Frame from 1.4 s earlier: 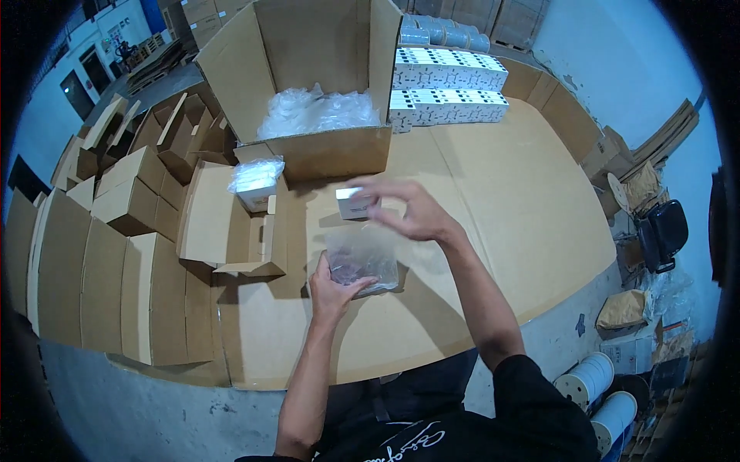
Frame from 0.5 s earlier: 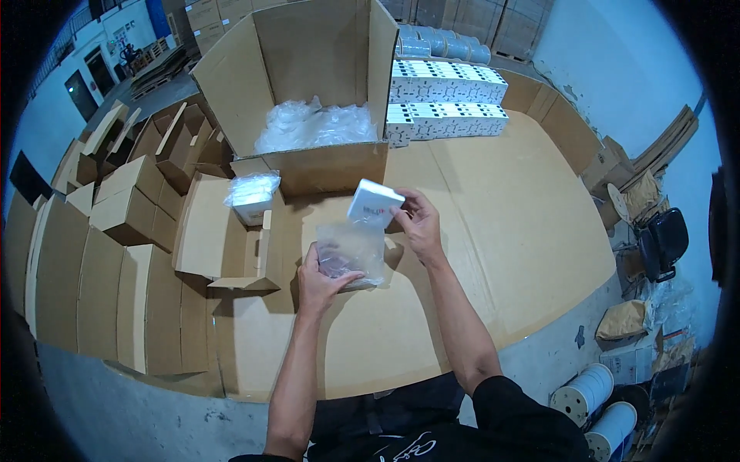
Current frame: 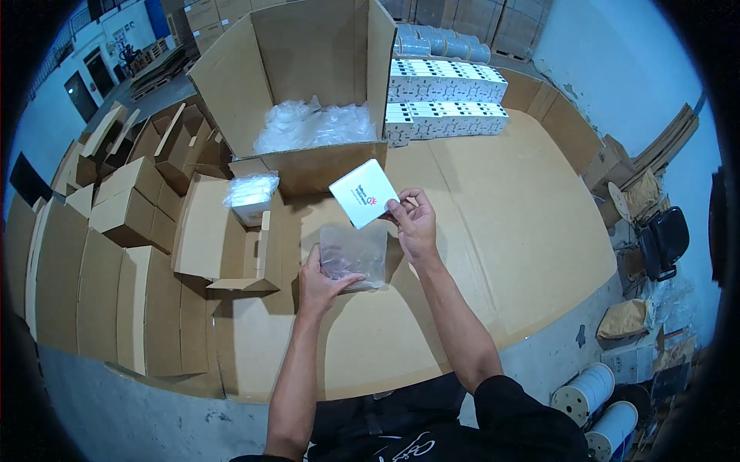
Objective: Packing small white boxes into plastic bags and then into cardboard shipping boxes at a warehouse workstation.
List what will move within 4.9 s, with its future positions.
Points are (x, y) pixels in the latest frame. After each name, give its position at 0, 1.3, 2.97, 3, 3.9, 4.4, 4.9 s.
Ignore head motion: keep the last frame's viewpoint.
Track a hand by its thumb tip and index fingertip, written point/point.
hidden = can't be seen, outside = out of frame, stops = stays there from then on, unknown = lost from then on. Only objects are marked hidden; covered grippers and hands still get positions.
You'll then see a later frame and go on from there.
small white box with logo: (364, 193) (346, 241) (351, 244) (350, 245) (349, 245) (356, 244) (346, 245)
left hand: (362, 277)/(337, 248) (342, 251)/(331, 245) (335, 241)/(334, 234) (333, 240)/(332, 235) (330, 237)/(315, 227) (339, 243)/(339, 232) (344, 246)/(329, 227)
right hand: (390, 202)/(398, 196) (369, 220)/(370, 214) (362, 238)/(358, 233) (363, 237)/(359, 233) (366, 248)/(356, 236) (365, 242)/(358, 230) (364, 244)/(356, 230)

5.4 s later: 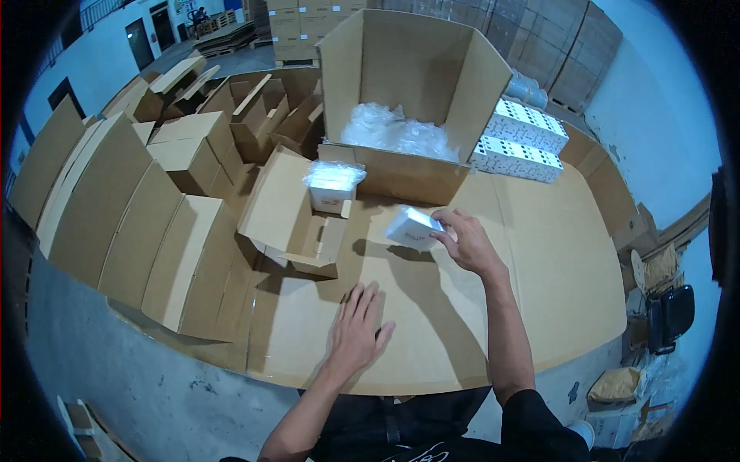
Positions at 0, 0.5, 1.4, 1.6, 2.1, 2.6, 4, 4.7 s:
small white box with logo: (415, 230) (344, 175) (329, 197) stops
clear plastic bag: (413, 229) (341, 175) (328, 195) stops
small white box with logo: hidden hidden hidden hidden hidden (466, 163) (427, 245) (421, 223)
left hand: (390, 324)/(379, 292) (376, 353)/(371, 328) unknown
right hand: (436, 233)/(436, 222) (372, 182)/(373, 172) (345, 198)/(346, 185) (345, 203)/(348, 195) (428, 228)/(430, 208) (473, 187)/(481, 166) (440, 254)/(442, 236) (436, 240)/(443, 237)

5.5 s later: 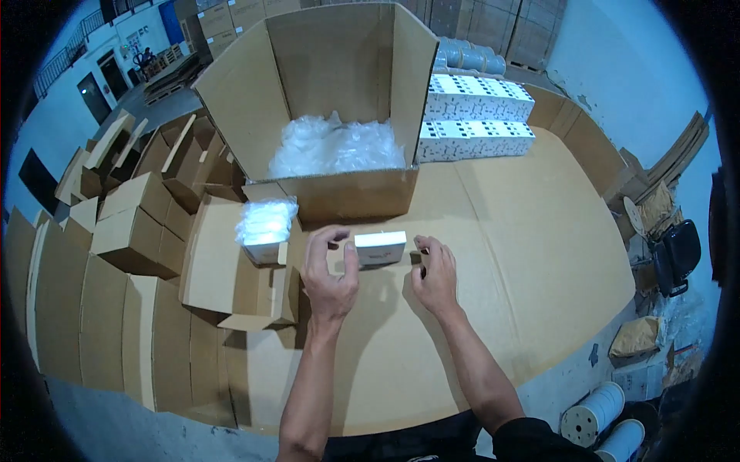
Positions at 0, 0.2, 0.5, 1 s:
left hand: (348, 246)/(343, 230) (336, 139)/(336, 134) (329, 111)/(329, 102) (325, 125)/(324, 121)

